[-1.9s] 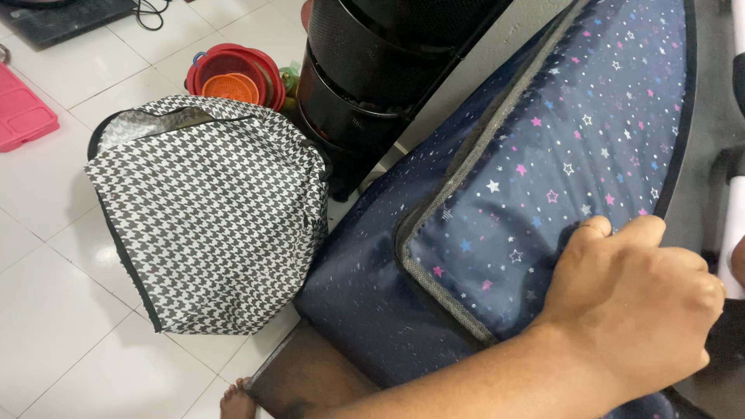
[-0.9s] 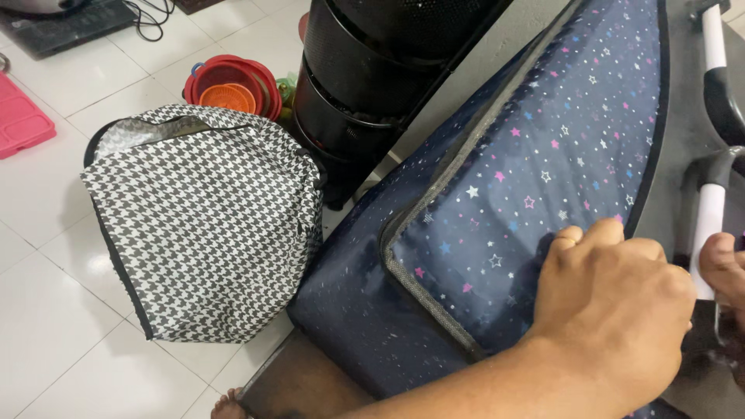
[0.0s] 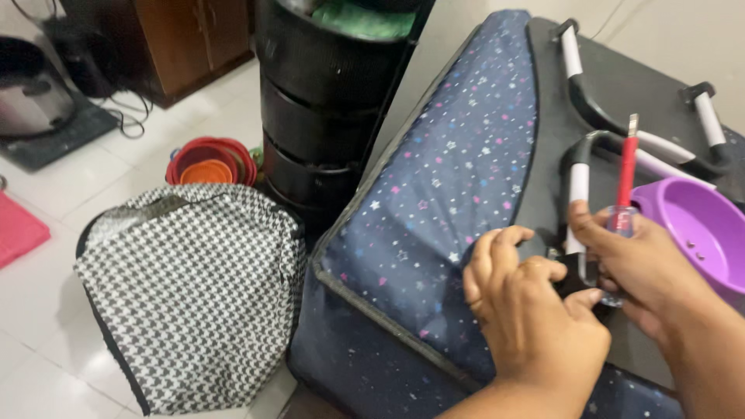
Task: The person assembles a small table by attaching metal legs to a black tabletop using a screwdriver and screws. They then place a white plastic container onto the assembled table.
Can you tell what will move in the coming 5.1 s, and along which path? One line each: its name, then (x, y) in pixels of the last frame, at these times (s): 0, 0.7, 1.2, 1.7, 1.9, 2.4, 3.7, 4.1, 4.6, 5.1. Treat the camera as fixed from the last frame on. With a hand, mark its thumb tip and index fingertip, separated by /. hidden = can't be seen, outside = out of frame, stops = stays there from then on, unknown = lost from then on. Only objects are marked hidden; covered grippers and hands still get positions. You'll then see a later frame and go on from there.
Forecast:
red screwdriver with clear handle: (626, 186) (594, 179) (592, 185) (587, 181) (573, 183) (576, 182) (562, 177) (565, 182) (636, 258) (726, 355)
left hand: (589, 297)/(564, 283) (578, 289)/(555, 275) (575, 290)/(549, 266) (529, 259)/(513, 257) (507, 254)/(499, 241) (499, 239)/(487, 238) (486, 249)/(483, 252) (499, 244)/(490, 245) (491, 205)/(498, 182) (560, 264)/(575, 246)
right hand: (577, 208)/(588, 241) (550, 199)/(562, 228) (554, 215)/(554, 236) (553, 213)/(548, 230) (542, 213)/(539, 233) (543, 215)/(548, 241) (532, 224)/(538, 241) (536, 217)/(541, 241) (613, 292)/(630, 285) (635, 359)/(694, 378)

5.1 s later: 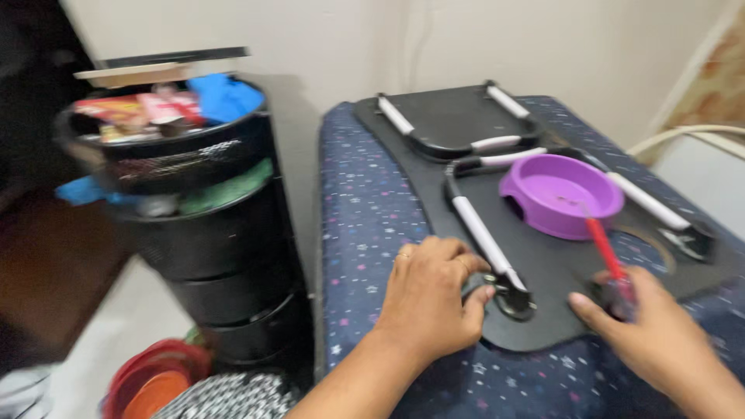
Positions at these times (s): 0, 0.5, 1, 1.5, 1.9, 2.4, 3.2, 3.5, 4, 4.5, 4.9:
red screwdriver with clear handle: (609, 258) (549, 210) (504, 203) (504, 205) (587, 189) (412, 283) (428, 303) (429, 292) (425, 288) (428, 285) (434, 292)
left hand: (482, 296)/(481, 275) (504, 291)/(501, 286) (503, 287)/(498, 281) (504, 282)/(497, 284) (525, 269)/(502, 249) (360, 332)/(364, 297) (373, 321)/(381, 297) (381, 291)/(382, 288) (396, 294)/(375, 284) (407, 300)/(384, 281) (432, 310)/(398, 281)
right hand: (571, 301)/(608, 282) (515, 234)/(536, 258) (495, 237)/(493, 243) (484, 236)/(509, 238) (589, 190)/(568, 202) (562, 241)/(563, 236) (540, 273)/(535, 262) (538, 271)/(534, 261) (534, 270)/(532, 254) (532, 268)/(524, 250) (534, 272)/(526, 256)

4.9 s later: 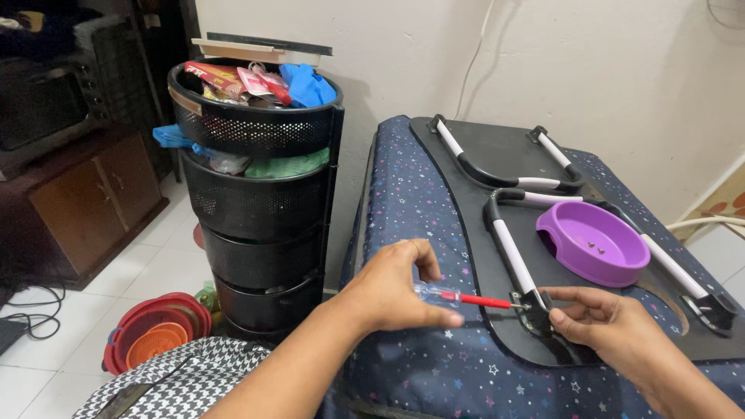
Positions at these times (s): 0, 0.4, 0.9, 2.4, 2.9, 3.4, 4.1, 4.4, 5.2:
red screwdriver with clear handle: (461, 298) (460, 304) (459, 303) (434, 307) (436, 308) (438, 307) stops
small metal nut: hidden hidden hidden (573, 258) (557, 280) (536, 307) stops
left hand: (457, 311)/(429, 282) (453, 297)/(425, 303) (451, 313)/(426, 298) (426, 289)/(407, 324) (429, 290)/(416, 320) (429, 295)/(415, 321) (430, 295)/(416, 321) (429, 293)/(415, 321) (443, 288)/(418, 305)
right hand: (550, 312)/(544, 298) (550, 314)/(543, 298) (546, 311)/(539, 296) (630, 225)/(633, 214) (578, 248)/(576, 242) (541, 310)/(538, 300) (534, 314)/(528, 299) (528, 314)/(527, 307) (534, 317)/(531, 306)

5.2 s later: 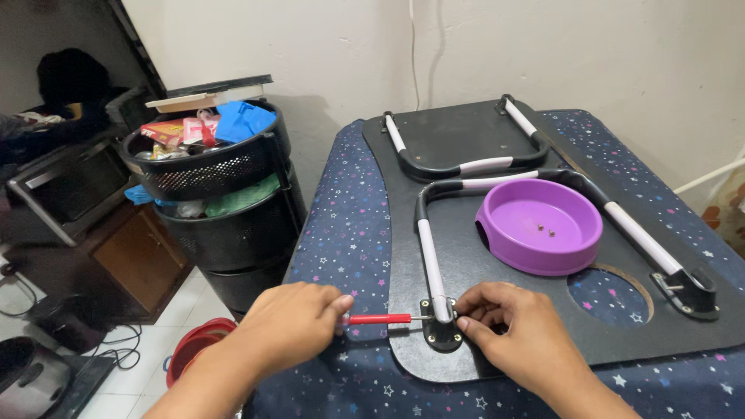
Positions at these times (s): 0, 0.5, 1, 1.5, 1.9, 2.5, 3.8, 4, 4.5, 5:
left hand: (348, 304)/(332, 325) (352, 326)/(340, 315) (356, 335)/(346, 309) (363, 341)/(348, 312) (360, 318)/(349, 320) (367, 323)/(355, 338) (360, 322)/(366, 317) stops
right hand: (457, 322)/(458, 308) (457, 320)/(460, 299) (460, 324)/(460, 307) (459, 316)/(465, 310) (459, 312)/(461, 309) (458, 314)/(461, 310) (465, 316)/(459, 299) (463, 315)/(463, 302) (462, 321)/(464, 305) (471, 317)/(468, 317)

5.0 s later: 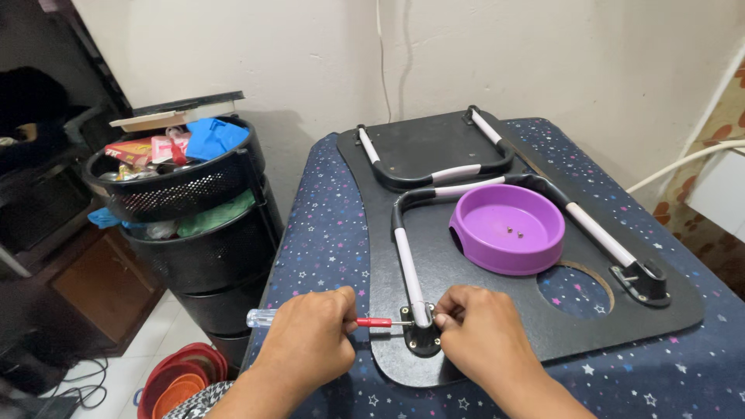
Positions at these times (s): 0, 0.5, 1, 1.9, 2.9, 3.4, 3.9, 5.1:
right hand: (446, 319)/(443, 319) (436, 319)/(438, 308) (434, 315)/(442, 321) (435, 314)/(442, 318) (436, 323)/(437, 308) (438, 317)/(462, 287) (436, 305)/(445, 286) (437, 322)/(436, 308)

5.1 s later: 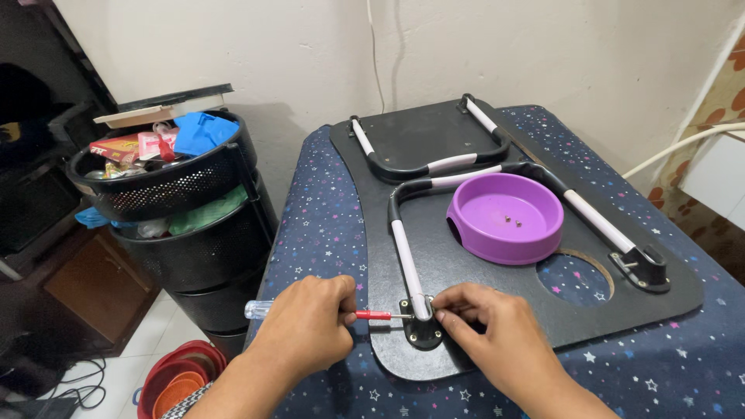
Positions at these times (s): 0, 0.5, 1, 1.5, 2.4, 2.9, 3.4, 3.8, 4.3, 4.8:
right hand: (438, 315)/(436, 300) (442, 306)/(468, 276) (434, 304)/(435, 293) (435, 312)/(436, 303) (440, 312)/(454, 290) (433, 308)/(439, 304) stops

